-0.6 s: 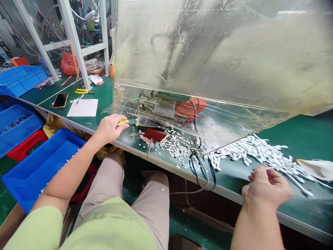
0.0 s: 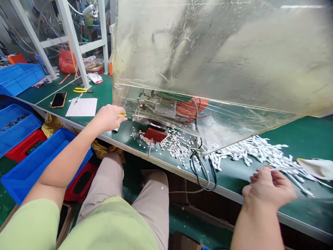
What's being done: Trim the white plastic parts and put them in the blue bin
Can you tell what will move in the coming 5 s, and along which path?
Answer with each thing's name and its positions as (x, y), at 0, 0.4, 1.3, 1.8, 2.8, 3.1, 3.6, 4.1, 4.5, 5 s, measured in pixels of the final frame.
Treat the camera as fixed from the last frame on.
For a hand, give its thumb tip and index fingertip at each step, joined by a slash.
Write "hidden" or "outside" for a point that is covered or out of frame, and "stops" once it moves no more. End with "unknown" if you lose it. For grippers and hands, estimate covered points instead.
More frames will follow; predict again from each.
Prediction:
scraper with yellow-green handle: (129, 117) (142, 120) (117, 129) (124, 128) (128, 125) stops
white plastic part: hidden (275, 176) (156, 133) (158, 132) (157, 128) (165, 138) (139, 132) (141, 131) (132, 128) (131, 130)
white plastic part: hidden hidden hidden hidden (244, 153) (195, 154) (161, 134) (163, 133) (166, 130) (165, 131)
left hand: (126, 119)/(125, 116) (139, 121)/(138, 119) (111, 132)/(113, 129) (119, 131)/(119, 126) (161, 125)/(160, 134) (166, 141)/(162, 149) (143, 138)/(141, 145) (144, 138)/(142, 145) (140, 134)/(138, 130) (167, 135)/(164, 141)
right hand: (260, 169)/(265, 172) (283, 174)/(274, 172) (153, 130)/(154, 135) (155, 128)/(154, 134) (244, 150)/(240, 149) (198, 149)/(193, 153) (161, 131)/(163, 136) (161, 129)/(162, 135) (221, 158)/(225, 158) (249, 155)/(253, 157)

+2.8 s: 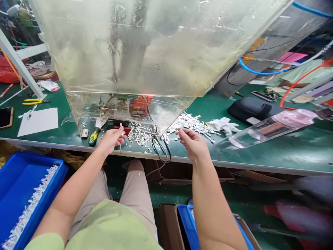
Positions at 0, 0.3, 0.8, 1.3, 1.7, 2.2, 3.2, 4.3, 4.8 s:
white plastic part: (122, 129) (129, 136) (106, 137) (107, 136) (98, 135) (98, 137) (98, 142) (114, 135) hidden
white plastic part: (178, 133) (150, 144) (125, 134) (126, 133) (127, 130) (128, 130) (103, 137) hidden hidden
white plastic part: hidden hidden hidden hidden hidden (186, 133) (125, 133) (124, 131) (122, 133)
left hand: (124, 126)/(125, 134) (130, 139)/(129, 146) (109, 142)/(111, 149) (111, 141)/(112, 149) (107, 139)/(105, 135) (131, 132)/(130, 139) (113, 140)/(110, 139) (123, 134)/(125, 138) (124, 138)/(123, 144)
right hand: (179, 130)/(178, 130) (152, 139)/(152, 142) (125, 131)/(128, 135) (125, 129)/(127, 134) (171, 139)/(173, 139) (183, 133)/(186, 133) (122, 130)/(124, 135) (164, 139)/(170, 142) (158, 138)/(158, 141)

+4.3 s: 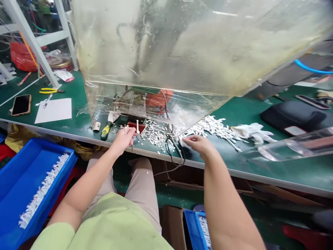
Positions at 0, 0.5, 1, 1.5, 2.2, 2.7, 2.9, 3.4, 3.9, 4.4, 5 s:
white plastic part: (137, 126) (136, 128) (119, 130) (119, 130) hidden hidden hidden hidden hidden hidden hidden
white plastic part: hidden (175, 140) (137, 129) (138, 127) (140, 125) (139, 125) (139, 126) (134, 136) (113, 130) hidden hidden
white plastic part: hidden hidden hidden hidden hidden (195, 137) (193, 139) (139, 149) (130, 130) (131, 129) (131, 126)
bunch of white plastic parts: hidden (124, 133) (111, 135) (111, 135) (107, 130) (131, 128) (130, 127) (125, 137) (106, 137) (101, 137) (91, 132)
left hand: (135, 129)/(137, 133) (138, 134)/(136, 140) (126, 135)/(124, 134) (125, 135)/(123, 134) (121, 128)/(119, 131) (141, 126)/(141, 132) (143, 130)/(141, 135) (143, 138)/(138, 140) (119, 130)/(120, 132) (113, 130)/(115, 132) (105, 127)/(104, 130)
right hand: (179, 139)/(185, 142) (177, 137)/(175, 140) (138, 130)/(140, 135) (138, 127)/(139, 132) (181, 137)/(185, 141) (194, 132)/(197, 133) (198, 135)/(196, 136) (138, 147)/(139, 151) (130, 128)/(131, 133) (130, 125)/(133, 129) (155, 134)/(157, 137)

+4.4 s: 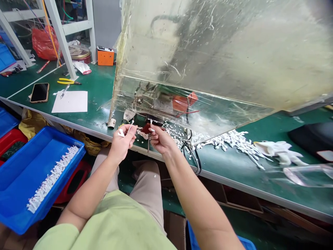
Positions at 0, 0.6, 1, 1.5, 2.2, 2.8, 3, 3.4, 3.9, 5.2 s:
white plastic part: (151, 128) (153, 125) (153, 125) (152, 123) (137, 125) (137, 126) hidden hidden hidden hidden
white plastic part: hidden hidden hidden (229, 145) (153, 127) (154, 127) (157, 126) (160, 123) (153, 125) (136, 125)
white plastic part: hidden hidden hidden hidden hidden hidden hidden hidden (218, 143) (149, 126)
bunch of white plastic parts: (121, 133) (112, 126) (127, 126) (143, 124) (124, 132) (125, 131) (123, 130) (129, 126) (145, 126) (125, 131)
left hand: (137, 127)/(135, 129) (128, 123)/(125, 125) (143, 123)/(141, 125) (159, 125)/(153, 132) (142, 131)/(137, 131) (143, 130)/(139, 132) (141, 128)/(135, 133) (145, 125)/(141, 128) (156, 125)/(154, 130) (141, 132)/(138, 136)
right hand: (149, 124)/(151, 128) (175, 136)/(176, 140) (196, 144)/(200, 148) (229, 140)/(232, 140) (150, 125)/(153, 130) (152, 122)/(154, 128) (158, 126)/(157, 133) (192, 145)/(197, 147) (214, 142)/(219, 143) (147, 129)/(148, 130)

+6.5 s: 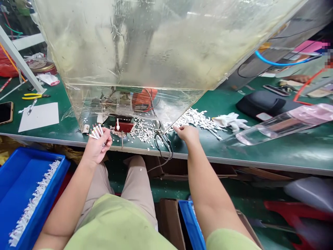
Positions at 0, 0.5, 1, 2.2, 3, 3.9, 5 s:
white plastic part: (118, 124) (115, 126) (106, 130) hidden hidden hidden hidden
white plastic part: hidden (180, 130) (136, 134) (127, 130) (129, 129) (131, 131) hidden
white plastic part: hidden hidden hidden hidden hidden (181, 131) (138, 175)
bunch of white plastic parts: (97, 132) (110, 128) (98, 135) (100, 136) (94, 135) (127, 135) (120, 170)
left hand: (113, 132)/(109, 133) (119, 124)/(119, 131) (111, 134)/(111, 133) (113, 134)/(111, 136) (108, 131)/(105, 134) (136, 136)/(134, 139) (127, 172)/(128, 170)
right hand: (174, 129)/(177, 132) (180, 127)/(183, 130) (140, 137)/(141, 140) (128, 129)/(131, 132) (157, 131)/(160, 135) (182, 130)/(184, 129) (126, 175)/(130, 179)

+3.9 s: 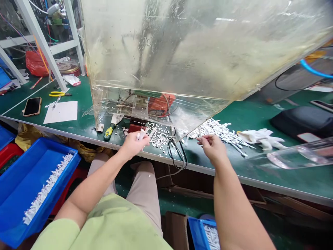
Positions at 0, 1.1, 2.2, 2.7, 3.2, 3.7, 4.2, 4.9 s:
scraper with yellow-green handle: (111, 128) (111, 128) (111, 128) (111, 128) (111, 128) (109, 133) (130, 130) (112, 119)
white plastic part: (200, 138) (148, 175) (150, 176) (163, 177) (177, 178) (193, 178) (187, 174) (185, 171)
bunch of white plastic parts: (141, 135) (130, 168) (79, 162) (63, 180) hidden hidden hidden hidden
left hand: (151, 137)/(148, 139) (137, 170)/(138, 170) (93, 162)/(94, 160) (66, 169)/(63, 169) (104, 146)/(104, 141) (105, 140)/(103, 134) (126, 134)/(125, 129) (114, 122)/(109, 119)
right hand: (201, 137)/(204, 136) (136, 174)/(139, 178) (143, 178)/(143, 173) unknown

